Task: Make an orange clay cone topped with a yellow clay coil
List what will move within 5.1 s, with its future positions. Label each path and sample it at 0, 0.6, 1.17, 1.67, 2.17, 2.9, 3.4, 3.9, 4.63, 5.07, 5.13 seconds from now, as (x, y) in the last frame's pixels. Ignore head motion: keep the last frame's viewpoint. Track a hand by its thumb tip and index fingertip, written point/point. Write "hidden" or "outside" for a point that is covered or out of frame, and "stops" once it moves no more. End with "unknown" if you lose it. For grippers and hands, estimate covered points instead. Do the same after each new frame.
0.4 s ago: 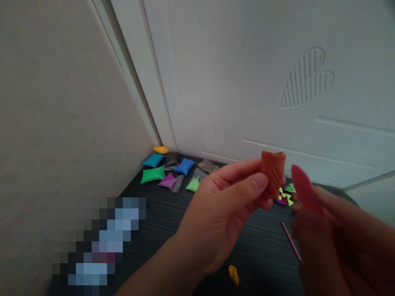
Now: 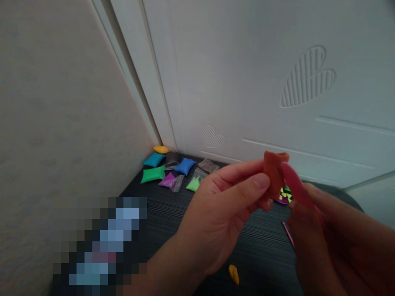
orange clay cone: (275, 173) (273, 164) (279, 173) (279, 173) (284, 179) (283, 179) (278, 179) (281, 179) (280, 175) (275, 167) (269, 165)
pink plastic sculpting knife: (306, 204) (323, 213) (312, 213) (310, 210) (318, 211) (312, 210) (308, 209) (316, 212) hidden hidden hidden
left hand: (272, 175)/(285, 160) (273, 175)/(276, 152) (282, 182)/(289, 160) (283, 186)/(290, 162) (297, 190)/(297, 166) (289, 192)/(294, 169) (284, 188)/(291, 165) (286, 191)/(289, 168) (282, 188)/(287, 163) (277, 177)/(278, 156) (271, 171)/(276, 154)
right hand: (291, 218)/(286, 188) (299, 229)/(290, 206) (295, 225)/(280, 197) (288, 219)/(273, 186) (302, 226)/(290, 185) unknown

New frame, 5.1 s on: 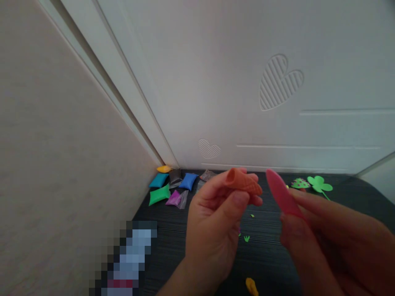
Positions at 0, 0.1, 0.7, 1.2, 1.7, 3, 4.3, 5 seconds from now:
pink plastic sculpting knife: hidden hidden (320, 207) (278, 205) (278, 208) (281, 204) (280, 207) (277, 202)
left hand: (246, 190)/(244, 171) (242, 185)/(244, 168) (235, 188)/(241, 175) (241, 185)/(245, 169) (244, 184)/(251, 170) (248, 184)/(257, 173) (244, 184)/(254, 168) (239, 178)/(250, 167)

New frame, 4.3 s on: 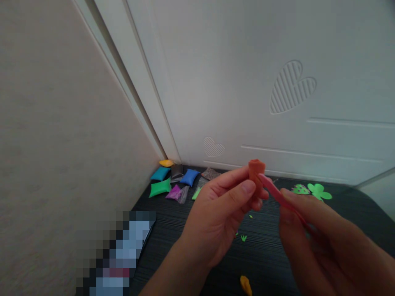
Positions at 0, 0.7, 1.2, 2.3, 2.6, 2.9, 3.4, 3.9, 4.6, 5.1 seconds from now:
orange clay cone: (257, 175) (255, 173) (255, 175) (249, 171) (248, 169) (250, 175) (253, 176) stops
pink plastic sculpting knife: (289, 206) (285, 202) (289, 205) (279, 209) (277, 206) (291, 209) (288, 206) (289, 209) (284, 208) (288, 209)
left hand: (256, 181)/(266, 167) (250, 176)/(262, 166) (250, 178)/(261, 167) (250, 181)/(255, 167) (248, 179)/(253, 165) (255, 185)/(252, 165) (258, 188)/(255, 167) (258, 186)/(253, 165) (259, 188)/(253, 167) (259, 183)/(252, 165)
right hand: (285, 218)/(278, 199) (281, 207)/(273, 191) (293, 220)/(283, 200) (284, 219)/(275, 206) (277, 215)/(267, 199) (289, 224)/(280, 201) (280, 216)/(271, 199) (278, 223)/(271, 200) (276, 221)/(277, 198) (279, 219)/(286, 194)

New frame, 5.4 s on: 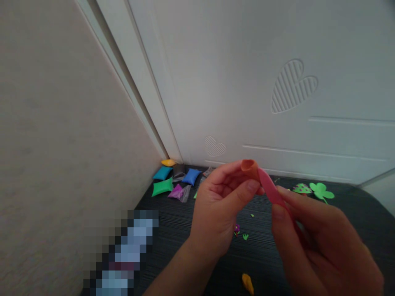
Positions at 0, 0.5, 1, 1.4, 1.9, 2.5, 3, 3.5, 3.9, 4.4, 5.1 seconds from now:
orange clay cone: (251, 171) (241, 168) (254, 169) (248, 171) (249, 171) (268, 184) (270, 188) (268, 186) (263, 183) (271, 185) (261, 187)
pink plastic sculpting knife: (281, 205) (296, 197) (280, 193) (282, 196) (310, 196) (309, 216) (320, 229) (319, 221) (320, 226) (342, 225) hidden
left hand: (259, 181)/(251, 163) (239, 174)/(235, 165) (247, 170)/(250, 165) (243, 170)/(256, 164) (245, 172)/(253, 162) (266, 187)/(273, 174) (272, 190)/(272, 177) (270, 187)/(270, 176) (274, 193)/(268, 174) (272, 191)/(271, 173) (261, 191)/(265, 177)
right hand: (275, 209)/(269, 190) (293, 202)/(298, 180) (272, 201)/(271, 180) (277, 204)/(272, 184) (291, 203)/(294, 194) (274, 204)/(274, 191) (274, 206)/(274, 192) (269, 206)/(274, 187) (268, 204)/(275, 191) (274, 208)/(282, 194) unknown

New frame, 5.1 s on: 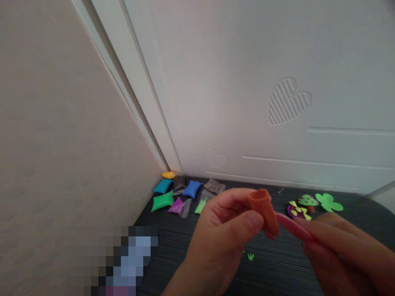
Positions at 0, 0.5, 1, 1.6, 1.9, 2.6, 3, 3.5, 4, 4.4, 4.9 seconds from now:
orange clay cone: (265, 210) (269, 213) (260, 199) (257, 195) (253, 193) (252, 192) (252, 190) stops
pink plastic sculpting knife: hidden hidden (287, 213) (285, 214) (282, 211) (280, 211) (287, 216) (283, 216) (281, 215) (282, 219) (293, 220)
left hand: (266, 215)/(269, 199) (267, 217)/(274, 200) (257, 206)/(268, 191) (252, 200)/(262, 185) (250, 195)/(260, 183) (250, 193)/(258, 182) (252, 195)/(256, 181) (255, 199)/(258, 183) (254, 198)/(259, 184) (252, 198)/(257, 182) (255, 201)/(253, 181)

